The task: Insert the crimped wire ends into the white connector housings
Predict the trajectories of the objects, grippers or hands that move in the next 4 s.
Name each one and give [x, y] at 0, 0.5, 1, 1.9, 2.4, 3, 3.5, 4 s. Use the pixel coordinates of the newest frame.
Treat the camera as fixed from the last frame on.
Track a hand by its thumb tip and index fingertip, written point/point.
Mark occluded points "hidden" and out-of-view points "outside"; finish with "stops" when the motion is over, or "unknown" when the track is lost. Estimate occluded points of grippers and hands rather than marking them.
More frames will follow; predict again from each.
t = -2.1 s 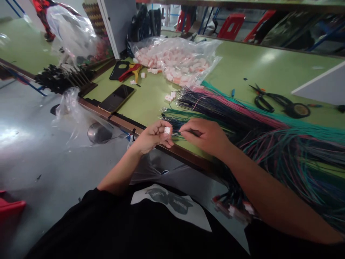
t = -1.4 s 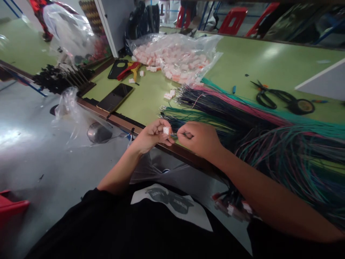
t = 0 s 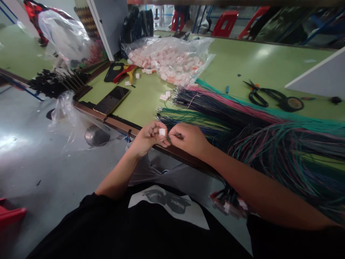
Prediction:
dark crimped wire: [179, 136] [187, 142] [189, 142] hidden hidden hidden hidden hidden
dark crimped wire: hidden hidden hidden [193, 129] [184, 133] [182, 135] [182, 133] hidden
right hand: [173, 135]/[173, 141] [180, 123]/[176, 126] [212, 110]/[208, 113] [180, 128]/[175, 131] [177, 132]/[177, 137] [176, 134]/[178, 140] [175, 134]/[175, 138] [204, 110]/[199, 114]

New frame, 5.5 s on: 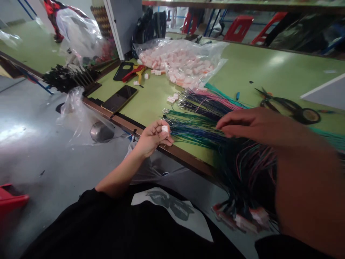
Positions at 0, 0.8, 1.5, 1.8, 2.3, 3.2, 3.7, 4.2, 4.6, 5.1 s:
white connector housing: [164, 129] [166, 131] [166, 132] [169, 134] [171, 136] [166, 130] [165, 129] [166, 130] stops
dark crimped wire: [237, 125] [189, 135] [187, 136] [187, 136] [186, 136] hidden hidden hidden hidden hidden
left hand: [171, 132]/[167, 127] [171, 135]/[168, 128] [171, 136]/[169, 130] [175, 137]/[170, 131] [178, 140]/[172, 133] [170, 134]/[166, 130] [170, 133]/[167, 127] [171, 134]/[168, 128] [172, 136]/[168, 130] [171, 137]/[167, 131]
right hand: [220, 130]/[214, 129] [181, 134]/[182, 139] [181, 134]/[182, 141] [179, 133]/[180, 141] [177, 135]/[178, 143] [236, 112]/[230, 113] [237, 113]/[236, 113] [243, 111]/[237, 111] [229, 114]/[224, 114] [227, 107]/[223, 108]

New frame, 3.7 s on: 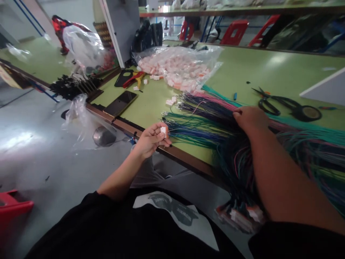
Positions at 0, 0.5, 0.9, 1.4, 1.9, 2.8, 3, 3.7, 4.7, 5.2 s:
white connector housing: [164, 130] [164, 131] [165, 132] [165, 133] [167, 132] [179, 124] [179, 125] [181, 125] [183, 128] [182, 128]
grey crimped wire: hidden hidden hidden hidden hidden [205, 126] [205, 126] [201, 130] stops
left hand: [168, 134]/[166, 128] [169, 135]/[166, 129] [170, 136]/[166, 131] [170, 138]/[166, 132] [171, 137]/[168, 131] [182, 128]/[183, 121] [182, 128]/[183, 121] [184, 128]/[184, 122] [189, 132]/[186, 126] [188, 133]/[184, 126]
right hand: [235, 113]/[234, 113] [240, 111]/[235, 111] [227, 114]/[223, 115] [224, 108]/[220, 109] [239, 94]/[230, 95] [192, 125]/[192, 129] [194, 126]/[193, 130] [195, 127]/[195, 132] [191, 129]/[192, 133] [190, 129]/[190, 135]

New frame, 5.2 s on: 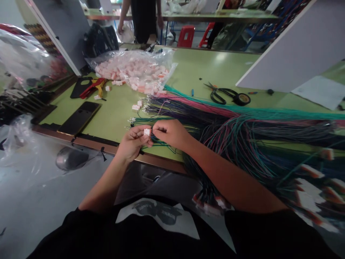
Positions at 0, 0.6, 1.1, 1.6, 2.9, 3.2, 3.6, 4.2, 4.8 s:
grey crimped wire: [163, 130] [171, 141] [170, 140] [171, 138] hidden hidden hidden hidden hidden
pink crimped wire: hidden hidden [220, 107] hidden [199, 126] [198, 125] [199, 125] [199, 123] [203, 123]
right hand: [155, 131]/[156, 137] [224, 98]/[219, 98] [219, 105]/[219, 106] unknown

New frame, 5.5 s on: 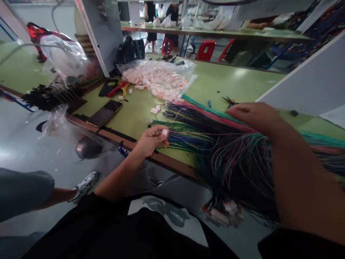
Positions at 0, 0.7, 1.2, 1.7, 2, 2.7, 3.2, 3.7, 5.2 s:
white connector housing: [165, 132] [166, 133] [165, 132] [166, 132] [165, 132] [165, 133] [166, 133] [167, 136] [174, 125]
pink crimped wire: [217, 134] [218, 134] [218, 135] [220, 134] [242, 135] [225, 140] hidden hidden hidden
teal crimped wire: [282, 107] [264, 106] [258, 105] [251, 104] [234, 134] [225, 135] [222, 135] [220, 135] [225, 139]
left hand: [169, 135]/[167, 130] [169, 134]/[167, 130] [168, 134]/[167, 130] [168, 135]/[167, 131] [168, 134]/[167, 130] [169, 137]/[168, 129] [167, 137]/[167, 130] [171, 139]/[170, 132] [172, 129]/[171, 117]
right hand: [233, 112]/[232, 113] [259, 108]/[260, 111] [249, 119]/[254, 122] [238, 108]/[231, 106] [185, 129]/[175, 128] [179, 132]/[176, 136] [179, 132]/[178, 137] [175, 134]/[174, 137] [179, 136]/[184, 144]

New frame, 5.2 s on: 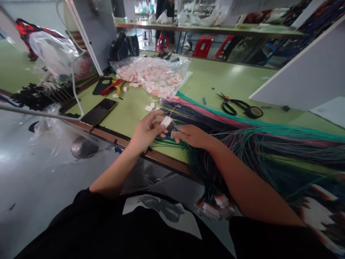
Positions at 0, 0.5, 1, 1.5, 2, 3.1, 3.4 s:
white connector housing: [167, 122] [183, 106] [209, 105] [208, 107] [206, 104] [208, 102] [209, 101]
left hand: [164, 126]/[163, 114] [186, 114]/[190, 121] [199, 120]/[196, 119] [196, 123]/[201, 115] [195, 120]/[197, 119] [194, 120]/[201, 114] [197, 118]/[201, 115]
right hand: [172, 133]/[178, 141] [183, 130]/[182, 130] [202, 107]/[201, 104] [203, 106]/[202, 107] [259, 96]/[253, 102] [204, 120]/[205, 128] [203, 120]/[204, 126]

